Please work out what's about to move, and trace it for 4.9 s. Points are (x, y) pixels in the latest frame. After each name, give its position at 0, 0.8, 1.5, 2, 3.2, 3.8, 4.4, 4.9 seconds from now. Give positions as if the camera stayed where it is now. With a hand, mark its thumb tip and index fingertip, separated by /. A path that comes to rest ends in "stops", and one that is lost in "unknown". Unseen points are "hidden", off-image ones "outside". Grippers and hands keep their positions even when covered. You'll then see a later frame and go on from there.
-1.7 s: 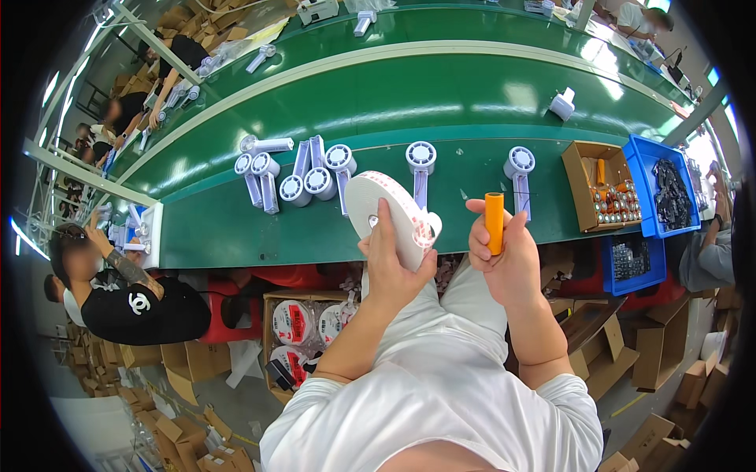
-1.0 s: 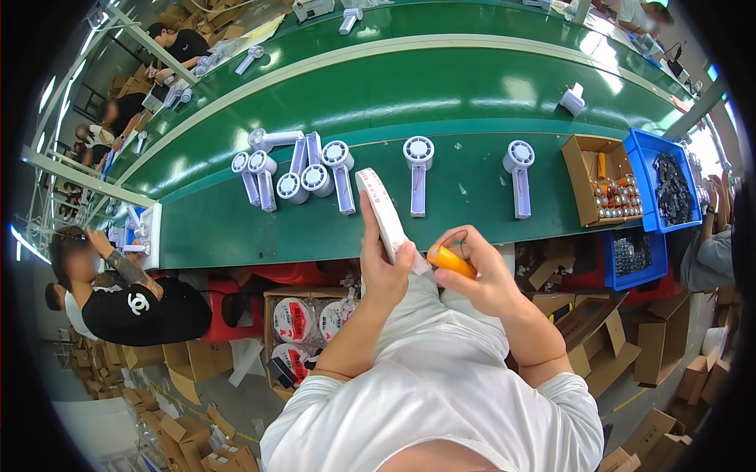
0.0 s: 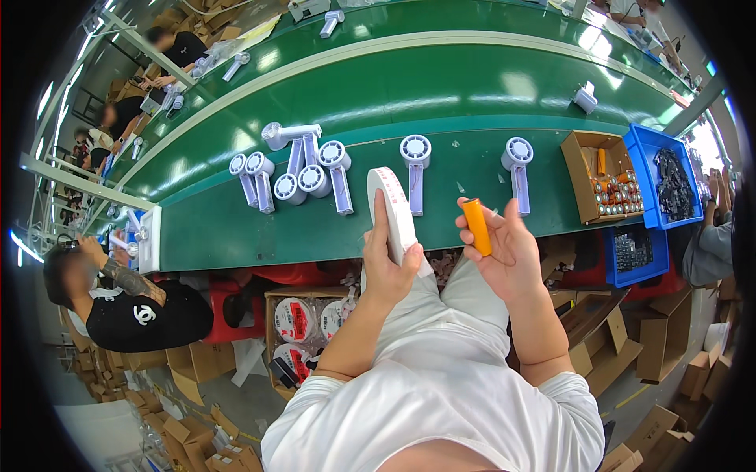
white double-sided tape roll: (392, 216) (387, 214) (395, 216) (422, 240) (407, 286) (390, 287) stops
orange battery: (477, 227) (451, 247) (451, 248) (491, 205) (474, 190) (452, 237) (478, 252) (477, 212)
lavender handheld fan housing: (416, 164) (416, 164) (416, 164) (416, 164) (416, 164) (421, 178) (442, 199) (450, 184)
left hand: (419, 249)/(379, 192) (431, 250)/(384, 196) (439, 257)/(409, 202) (464, 288)/(446, 225) (427, 326)/(423, 282) (409, 236)/(410, 230) (453, 197)/(445, 188) (439, 157)/(449, 160)
right hand: (511, 198)/(463, 200) (447, 255)/(452, 219) (449, 253)/(457, 227) (486, 212)/(500, 192) (476, 192)/(472, 178) (453, 242)/(444, 228) (482, 261)/(470, 237) (476, 218)/(476, 191)

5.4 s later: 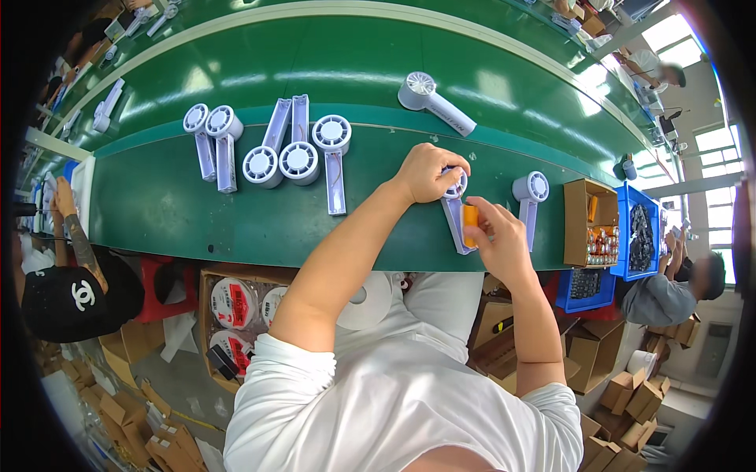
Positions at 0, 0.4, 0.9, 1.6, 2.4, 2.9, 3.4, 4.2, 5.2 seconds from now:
white double-sided tape roll: (364, 300) (364, 300) (364, 300) (364, 300) (364, 300) (364, 300) (364, 300) (364, 300) (439, 290)
orange battery: (470, 225) (512, 226) (458, 217) (460, 92) hidden hidden hidden hidden hidden
orange battery: hidden hidden hidden hidden hidden hidden (610, 207) (496, 285) (523, 313)
lavender handheld fan housing: (454, 201) (455, 200) (452, 201) (431, 96) (506, 67) stops
lavender handheld fan housing: (432, 101) (432, 101) (432, 101) (432, 101) (449, 158) (456, 180) (419, 163) stops
left hand: (455, 173)/(462, 172) (456, 171)/(463, 172) (454, 171)/(461, 170) (424, 129)/(405, 99) (448, 141)/(426, 102) (455, 173)/(458, 148) (434, 237)/(437, 207) (391, 275)/(390, 268) (431, 341)/(442, 284)
right hand: (469, 229)/(472, 201) (503, 227)/(523, 209) (460, 230)/(459, 204) (469, 99)/(472, 73) (452, 168)/(447, 172) (597, 204)/(595, 208) (606, 207)/(611, 200) (504, 294)/(483, 278) (503, 322)/(494, 297)

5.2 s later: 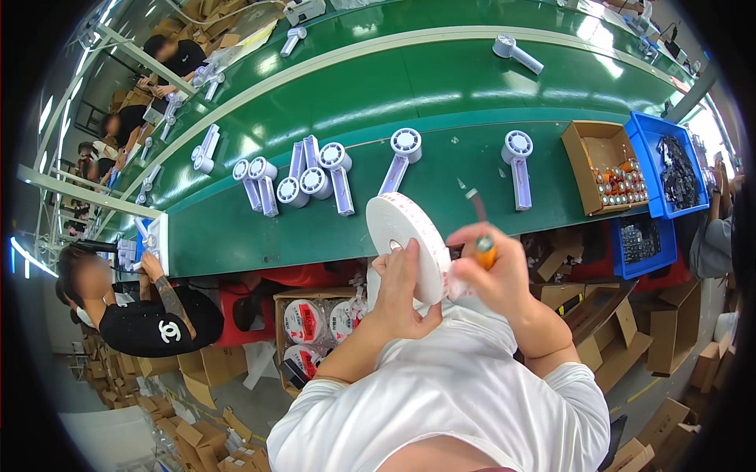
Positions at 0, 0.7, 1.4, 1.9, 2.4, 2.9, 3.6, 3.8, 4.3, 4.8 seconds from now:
white double-sided tape roll: (408, 245) (386, 227) (417, 246) (394, 255) (399, 248) (423, 288) (396, 285) stops
orange battery: (486, 251) (459, 253) (484, 215) (489, 192) (479, 182) (484, 173) (477, 199) (479, 199) stops
lavender handheld fan housing: (400, 158) (400, 158) (400, 158) (400, 158) (400, 158) (400, 158) (400, 158) (400, 158) (430, 163) (427, 157)
left hand: (429, 302)/(404, 238) (426, 272)/(384, 215) (450, 296)/(436, 234) (434, 292)/(412, 233) (437, 286)/(425, 226) (441, 329)/(450, 276) (410, 266)/(415, 253) (371, 189)/(384, 183) (424, 172)/(423, 166) (425, 142)/(428, 133)
right hand: (456, 259)/(456, 242) (451, 266)/(453, 228) (487, 220)/(503, 198) (496, 189)/(497, 185) (483, 177)/(485, 178) (489, 170)/(493, 163) (478, 200)/(482, 185) (480, 198)/(483, 183) (491, 200)/(494, 183) (488, 200)/(490, 178)

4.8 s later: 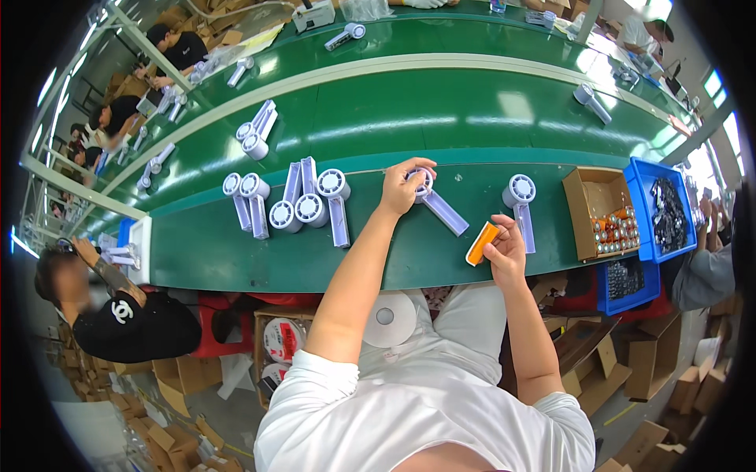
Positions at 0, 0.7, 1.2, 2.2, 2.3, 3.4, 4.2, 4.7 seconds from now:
white double-sided tape roll: (387, 317) (387, 317) (387, 317) (387, 317) (387, 317) (387, 317) (383, 313) (421, 305)
orange battery: (482, 244) (442, 218) hidden hidden hidden hidden hidden hidden
orange battery: hidden hidden hidden hidden hidden (450, 285) (506, 270) (518, 286)
lavender handheld fan housing: (430, 196) (403, 194) (431, 149) (572, 161) stops
left hand: (427, 175)/(431, 165) (430, 182)/(435, 163) (417, 163)/(408, 142) (418, 173)/(422, 163) (420, 178)/(425, 170) (431, 283)/(426, 279) (407, 335)/(394, 304) (422, 333)/(407, 265)
right hand: (486, 244)/(490, 221) (446, 226)/(440, 208) (480, 166)/(488, 140) (590, 190)/(599, 176) (591, 187)/(600, 174) (453, 294)/(453, 277) (507, 274)/(494, 259) (495, 288)/(494, 283)

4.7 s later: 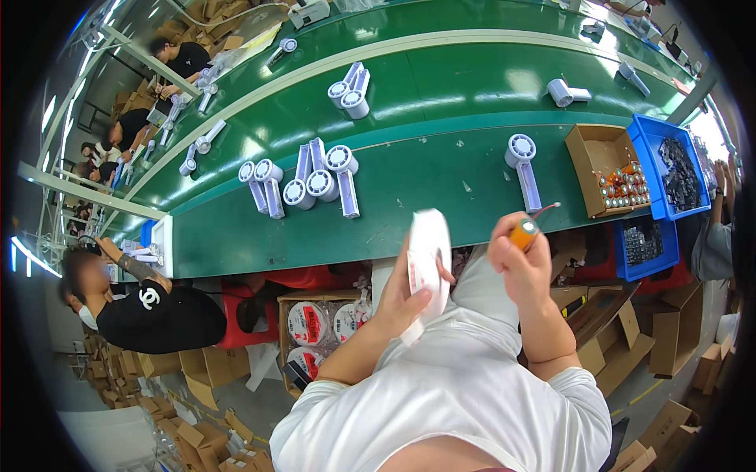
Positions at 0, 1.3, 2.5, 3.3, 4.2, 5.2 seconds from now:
white double-sided tape roll: (429, 263) (401, 220) (439, 256) hidden (410, 281) (410, 281)
orange battery: (522, 235) (503, 236) (564, 182) (518, 136) (503, 189) (498, 193)
lavender handheld fan housing: (523, 165) (523, 165) (523, 165) (494, 167) (484, 176) (490, 185)
left hand: (431, 290)/(414, 227) (440, 248)/(389, 202) (473, 301)/(460, 241) (459, 256)/(465, 238) (487, 188)/(482, 176) (476, 151)/(484, 145)
right hand: (499, 239)/(498, 234) (496, 235)/(492, 219) (566, 180)/(565, 176) (530, 132)/(517, 124) (508, 184)/(501, 172) (496, 195)/(504, 173)

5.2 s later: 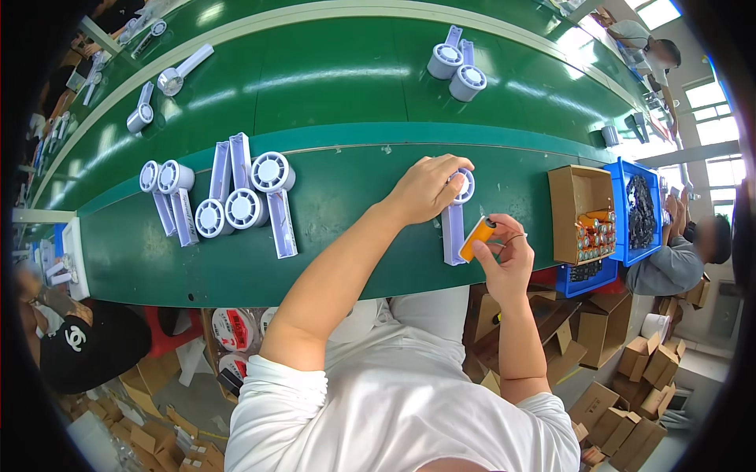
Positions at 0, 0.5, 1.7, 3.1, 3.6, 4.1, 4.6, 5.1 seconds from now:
white double-sided tape roll: (358, 317) (358, 317) hidden (336, 293) (344, 293) (355, 318) (361, 297) (428, 281)
orange battery: (477, 240) (463, 229) hidden hidden hidden hidden hidden hidden
orange battery: hidden hidden hidden hidden hidden (593, 187) (609, 202) (616, 193)
lavender handheld fan housing: (455, 205) (459, 208) (453, 76) stops
lavender handheld fan housing: (446, 55) (446, 55) (479, 85) (357, 172) stops
lavender handheld fan housing: (468, 77) (468, 77) (514, 90) (540, 200) stops
left hand: (459, 179)/(468, 169) (457, 179)/(467, 171) (449, 158)/(436, 121) (357, 317)/(348, 290) (372, 321)/(365, 281) (348, 345)/(364, 286) (348, 349)/(360, 258) (417, 341)/(432, 246)
right hand: (474, 242)/(488, 216) (457, 239)/(466, 216) (505, 110)/(514, 93) (540, 207)/(548, 191) (572, 200)/(570, 198) (595, 189)/(594, 184) (613, 197)/(617, 193) (622, 195)/(626, 191)

